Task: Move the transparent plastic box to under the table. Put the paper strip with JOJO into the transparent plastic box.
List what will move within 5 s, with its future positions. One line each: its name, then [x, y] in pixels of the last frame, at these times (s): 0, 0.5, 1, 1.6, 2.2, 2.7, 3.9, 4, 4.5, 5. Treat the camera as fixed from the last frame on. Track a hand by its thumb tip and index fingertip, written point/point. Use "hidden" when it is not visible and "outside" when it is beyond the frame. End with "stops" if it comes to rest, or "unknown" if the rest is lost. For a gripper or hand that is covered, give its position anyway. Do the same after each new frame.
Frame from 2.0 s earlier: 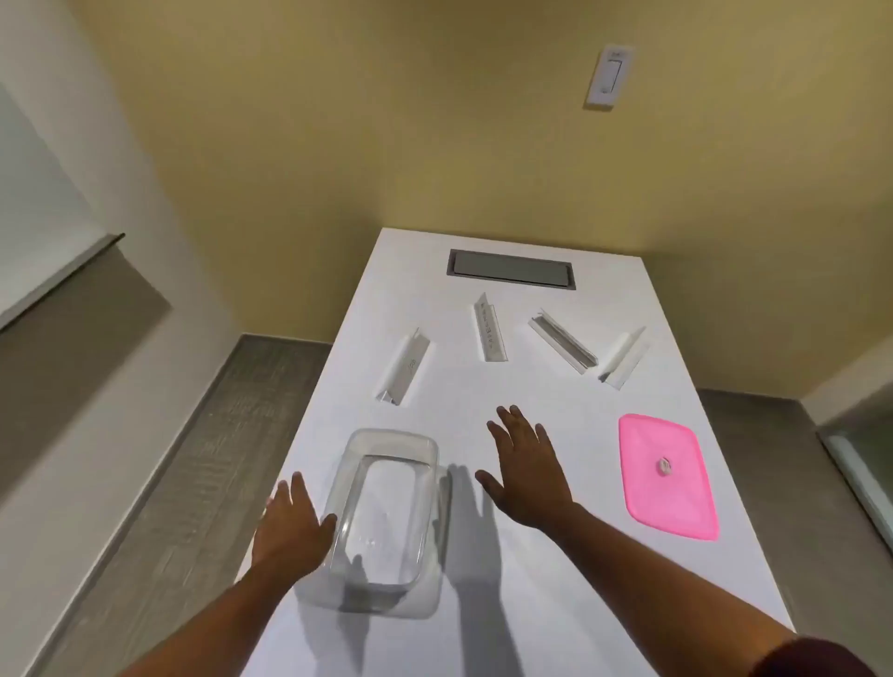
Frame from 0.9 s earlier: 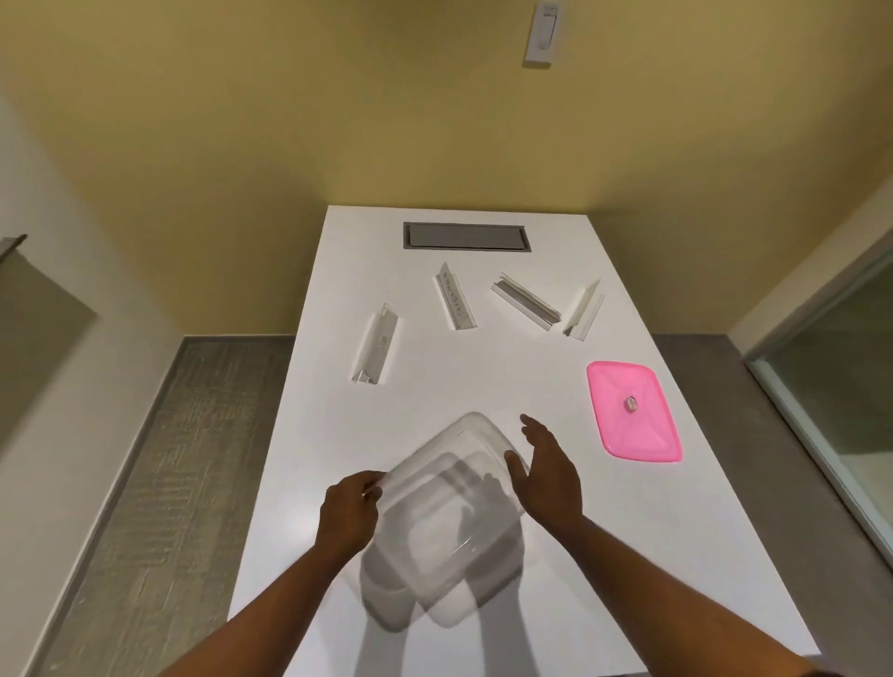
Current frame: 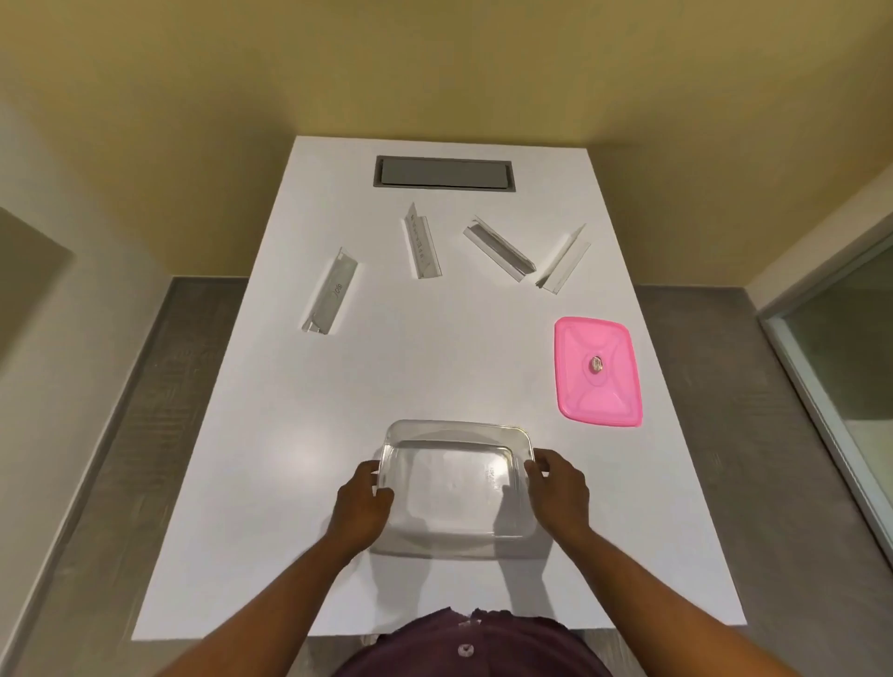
paper strip labeled JOJO: [331, 293] [331, 293] [331, 293] [331, 293] [330, 296] [365, 327] [456, 490] [452, 500] [450, 523] [449, 529]
left hand: [383, 490]/[385, 467] [388, 505]/[385, 477] [372, 436]/[360, 438] [306, 342]/[309, 356] [303, 306]/[312, 312] [324, 345]/[317, 336] [394, 498]/[403, 482] [392, 503]/[400, 488] [394, 517]/[399, 503] [409, 511]/[405, 491]
right hand: [532, 464]/[531, 458] [530, 466]/[526, 461] [508, 400]/[517, 401] [356, 304]/[368, 302] [326, 259]/[341, 246] [394, 294]/[390, 283] [518, 492]/[509, 471] [514, 509]/[506, 486] [506, 521]/[504, 504] [502, 532]/[501, 502]

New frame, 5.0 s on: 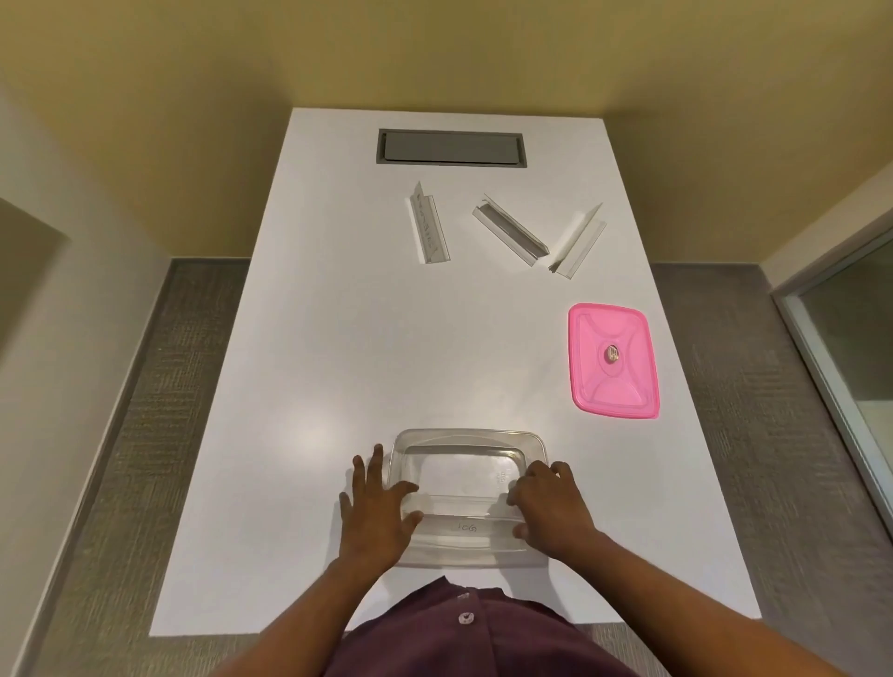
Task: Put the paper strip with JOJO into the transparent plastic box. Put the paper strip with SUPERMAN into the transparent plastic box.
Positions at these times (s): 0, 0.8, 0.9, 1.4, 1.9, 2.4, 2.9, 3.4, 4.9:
paper strip labeled SUPERMAN: [428, 225] [428, 225] [428, 225] [427, 227] [427, 229] [475, 269] [453, 320] [475, 417] [473, 475]
left hand: [420, 510]/[416, 488] [386, 381]/[359, 360] [381, 385]/[354, 358] [378, 391]/[356, 360] [377, 389]/[356, 360] [398, 356]/[386, 347] [464, 342]/[449, 334] [445, 447]/[446, 416] [420, 475]/[438, 469]
right hand: [516, 530]/[514, 499] [465, 341]/[465, 330] [457, 320]/[458, 313] [435, 244]/[444, 258] [443, 247]/[439, 251] [485, 312]/[484, 312] [481, 381]/[478, 378] [512, 405]/[541, 341] [535, 471]/[519, 475]

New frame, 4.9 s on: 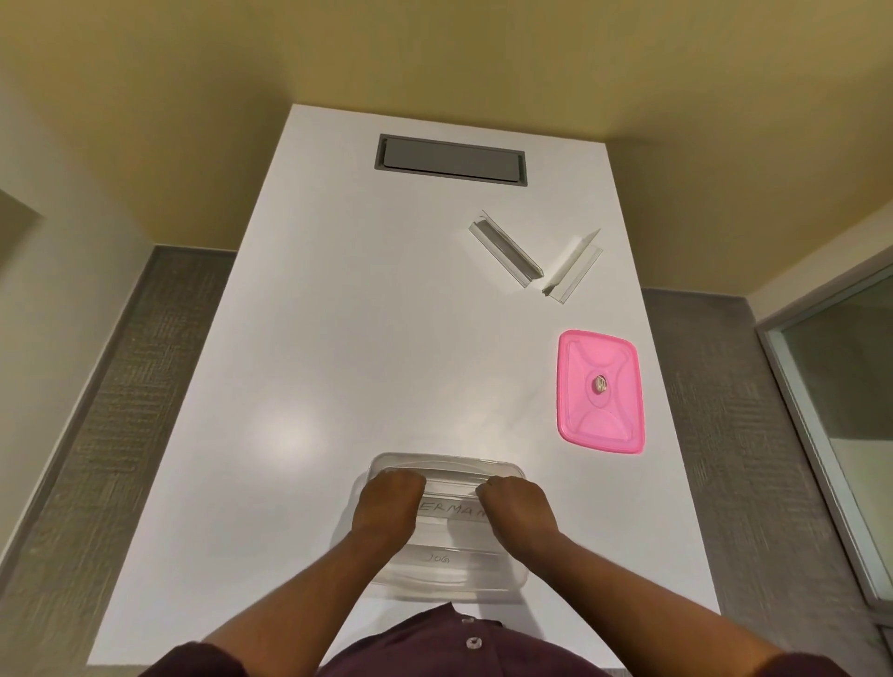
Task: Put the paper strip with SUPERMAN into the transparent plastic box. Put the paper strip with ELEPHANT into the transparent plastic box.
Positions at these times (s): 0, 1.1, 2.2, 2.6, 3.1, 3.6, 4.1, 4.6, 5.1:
paper strip labeled ELEPHANT: [507, 248] [507, 248] [488, 256] [483, 288] [425, 344] [422, 427] [442, 488] [450, 499] [445, 540]
left hand: [395, 503]/[415, 497] [389, 387]/[398, 381] [380, 400]/[365, 358] [408, 363]/[399, 348] [464, 346]/[403, 341] [423, 456]/[412, 395] [424, 504]/[433, 464] [401, 501]/[429, 473] [399, 534]/[426, 506]
right hand: [516, 506]/[499, 509] [512, 351]/[509, 356] [520, 279]/[518, 284] [526, 314]/[523, 311] [477, 403]/[484, 388] [470, 453]/[470, 423] [474, 500]/[464, 461] [485, 505]/[475, 470] [476, 549]/[471, 508]

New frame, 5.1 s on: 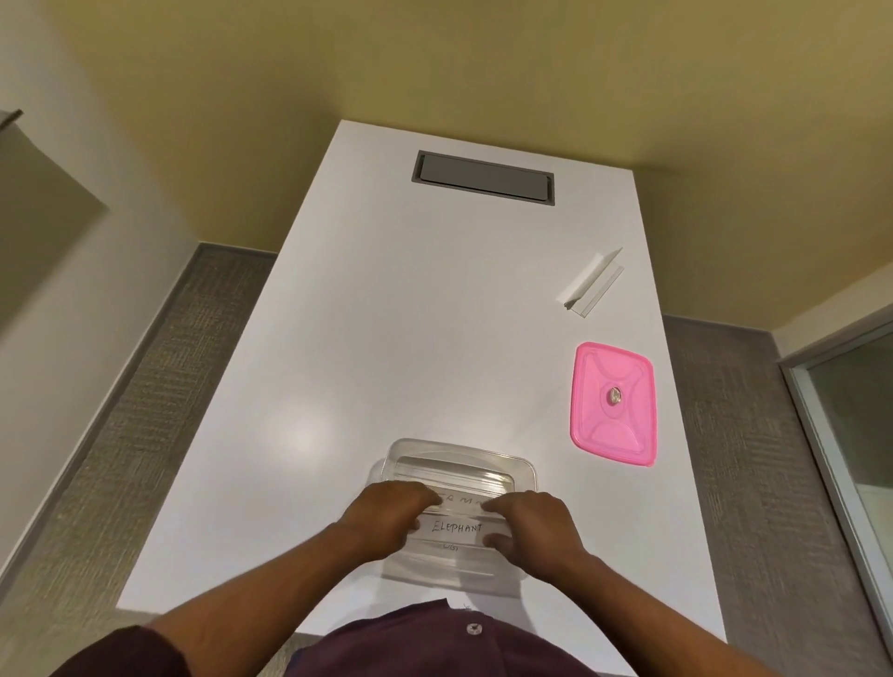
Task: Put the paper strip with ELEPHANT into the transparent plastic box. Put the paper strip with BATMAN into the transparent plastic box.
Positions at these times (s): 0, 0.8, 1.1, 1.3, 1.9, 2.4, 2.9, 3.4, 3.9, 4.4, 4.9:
paper strip labeled ELEPHANT: [455, 526] [451, 544] stops
paper strip labeled BATMAN: [592, 282] [592, 282] [592, 282] [592, 282] [592, 282] [592, 275] [590, 282] [514, 341] [458, 393] [474, 474] [455, 496]
left hand: [413, 513]/[439, 490] [408, 534]/[426, 514] [413, 541]/[425, 518] [446, 503]/[449, 488] [410, 388]/[411, 375] [406, 402]/[401, 355] [415, 403]/[402, 355] [495, 368]/[471, 354] [464, 424]/[452, 401] [441, 492]/[446, 448] [405, 505]/[427, 477]
right hand: [484, 534]/[482, 497] [495, 548]/[490, 528] [486, 547]/[482, 520] [473, 503]/[485, 493] [556, 336]/[556, 345] [577, 292]/[579, 297] [576, 306]/[577, 308] [515, 395]/[514, 396] [482, 441]/[479, 430] [503, 479]/[494, 430] [505, 515]/[486, 492]

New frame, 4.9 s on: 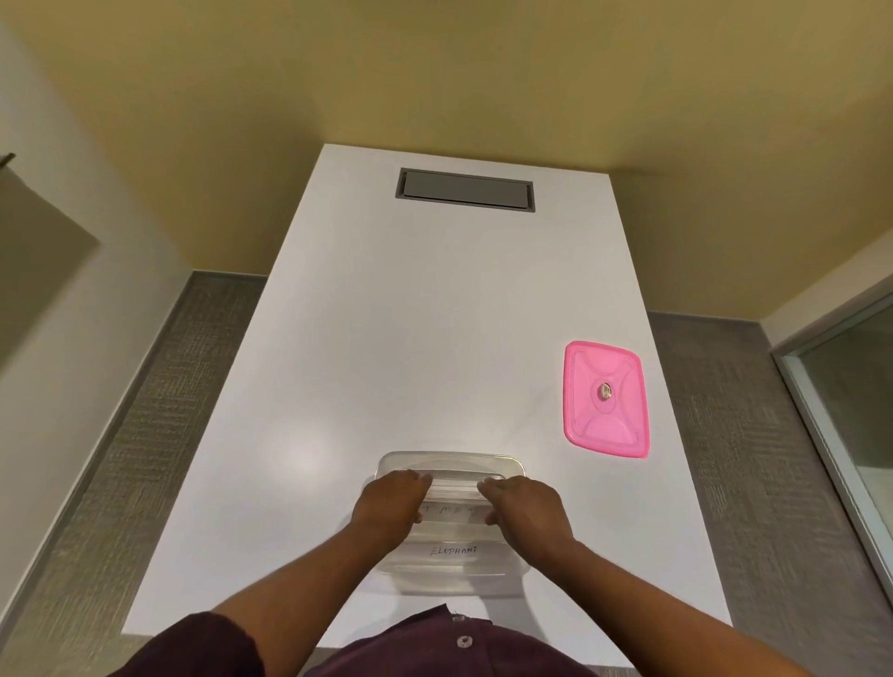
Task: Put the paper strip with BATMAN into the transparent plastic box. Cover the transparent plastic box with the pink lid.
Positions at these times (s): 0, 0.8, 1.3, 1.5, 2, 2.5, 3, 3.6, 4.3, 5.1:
pink plastic lid: [606, 395] [606, 395] [606, 395] [606, 395] [606, 395] [606, 395] [611, 403] [560, 403] [453, 475] [447, 513]
left hand: [404, 511]/[424, 481] [388, 505]/[409, 488] [418, 488]/[422, 479] [444, 450]/[444, 459] [531, 417]/[533, 423] [595, 438]/[580, 419] [600, 433]/[575, 423] [497, 363]/[511, 375] [376, 439]/[371, 462] [378, 477]/[378, 461]
right hand: [503, 513]/[483, 492] [515, 504]/[496, 498] [488, 494]/[486, 485] [497, 465]/[496, 470] [614, 427]/[613, 421] [629, 450]/[638, 439] [648, 425]/[652, 418] [636, 377]/[624, 381] [519, 444]/[531, 432] [512, 483]/[523, 458]

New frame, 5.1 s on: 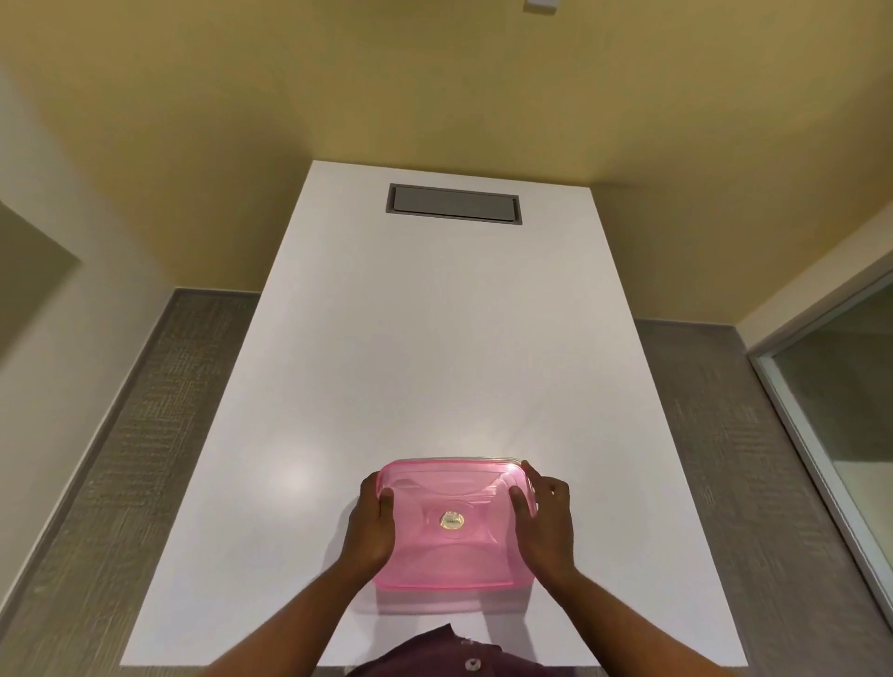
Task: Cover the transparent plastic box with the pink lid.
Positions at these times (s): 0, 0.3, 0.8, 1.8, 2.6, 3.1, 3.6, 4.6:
transparent plastic box: [453, 537] [453, 537] [453, 537] [453, 537] [453, 537] [455, 532] [456, 503] [451, 352]
pink plastic lid: [452, 522] [458, 519] [459, 516] [456, 520] [456, 516] [455, 519] [455, 491] [451, 347]
left hand: [385, 488]/[383, 472] [394, 488]/[390, 475] [390, 477]/[388, 481] [374, 457]/[387, 473] [395, 476]/[387, 462] [379, 491]/[375, 488] [388, 468]/[386, 473] [406, 324]/[395, 329]
right hand: [517, 488]/[525, 463] [525, 487]/[534, 465] [534, 480]/[528, 475] [534, 478]/[530, 484] [533, 478]/[530, 485] [533, 478]/[528, 491] [519, 464]/[512, 468] [502, 325]/[500, 336]

